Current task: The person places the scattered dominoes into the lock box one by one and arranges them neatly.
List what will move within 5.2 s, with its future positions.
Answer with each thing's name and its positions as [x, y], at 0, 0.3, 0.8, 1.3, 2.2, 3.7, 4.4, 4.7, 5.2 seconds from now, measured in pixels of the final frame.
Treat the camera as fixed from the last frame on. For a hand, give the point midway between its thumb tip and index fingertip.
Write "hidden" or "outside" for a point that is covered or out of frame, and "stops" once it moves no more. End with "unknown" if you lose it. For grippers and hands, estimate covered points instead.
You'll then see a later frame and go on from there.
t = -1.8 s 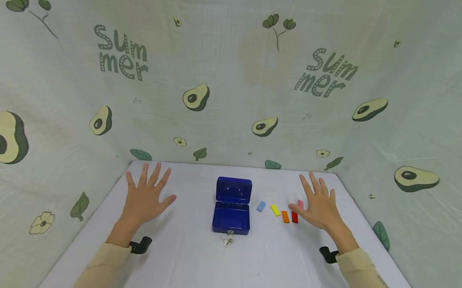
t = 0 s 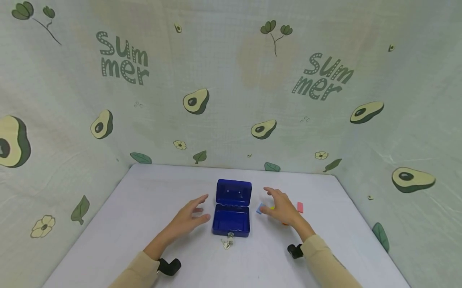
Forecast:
light blue domino: [261, 209] [261, 209] [261, 209] [262, 208] [261, 206] [230, 212] [223, 215] [222, 216] [220, 217]
left hand: [209, 208] [212, 212] [217, 215] stops
right hand: [264, 200] [262, 203] [262, 208] [262, 211] [263, 209] [230, 216] [223, 218] [222, 220] [220, 220]

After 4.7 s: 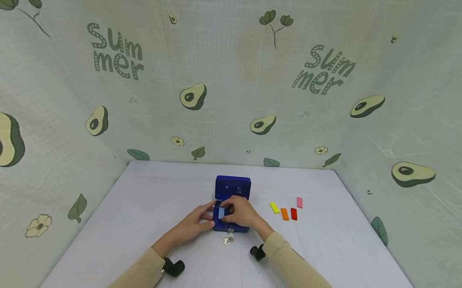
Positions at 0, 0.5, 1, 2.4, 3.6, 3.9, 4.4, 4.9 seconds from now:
right hand: [222, 217] [220, 217] [218, 218] [233, 213] [273, 210] [275, 211] stops

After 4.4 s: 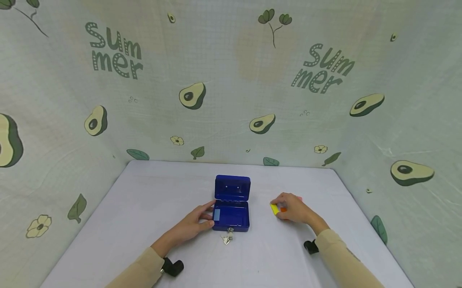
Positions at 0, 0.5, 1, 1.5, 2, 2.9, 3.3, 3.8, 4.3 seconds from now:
yellow domino: [275, 209] [274, 208] [271, 205] [263, 202] [253, 203] [235, 207] [229, 208] [228, 208] [224, 211]
right hand: [276, 213] [275, 212] [272, 208] [263, 205] [253, 206] [235, 210] [229, 212] [227, 213] [224, 215]

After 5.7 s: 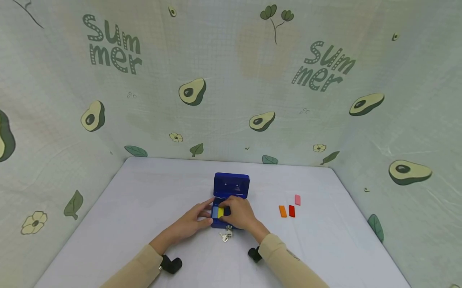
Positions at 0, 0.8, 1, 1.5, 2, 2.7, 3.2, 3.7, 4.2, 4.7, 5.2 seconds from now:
right hand: [220, 215] [219, 216] [219, 215] [222, 214] [233, 211] [261, 208] [275, 210] [281, 212] [284, 214] stops

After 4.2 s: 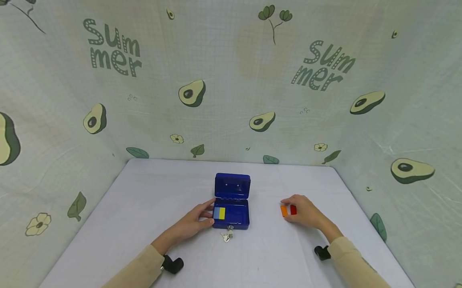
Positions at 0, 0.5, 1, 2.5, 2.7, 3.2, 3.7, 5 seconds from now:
orange domino: [284, 210] [285, 210] [284, 211] [275, 207] [271, 207] [261, 205] [251, 205] [234, 208]
right hand: [285, 213] [286, 214] [287, 214] [277, 211] [272, 210] [262, 209] [251, 209] [234, 212]

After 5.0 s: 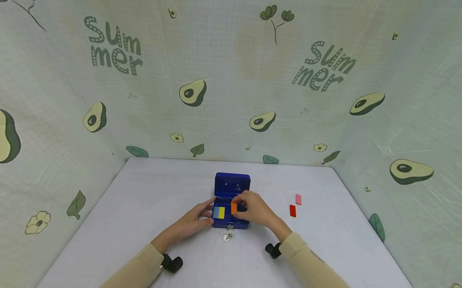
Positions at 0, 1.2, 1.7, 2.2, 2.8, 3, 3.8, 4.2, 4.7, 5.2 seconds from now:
right hand: [234, 212] [228, 214] [227, 215] [227, 216] [226, 216] [226, 217] [227, 216] [228, 214] [231, 212] [242, 208]

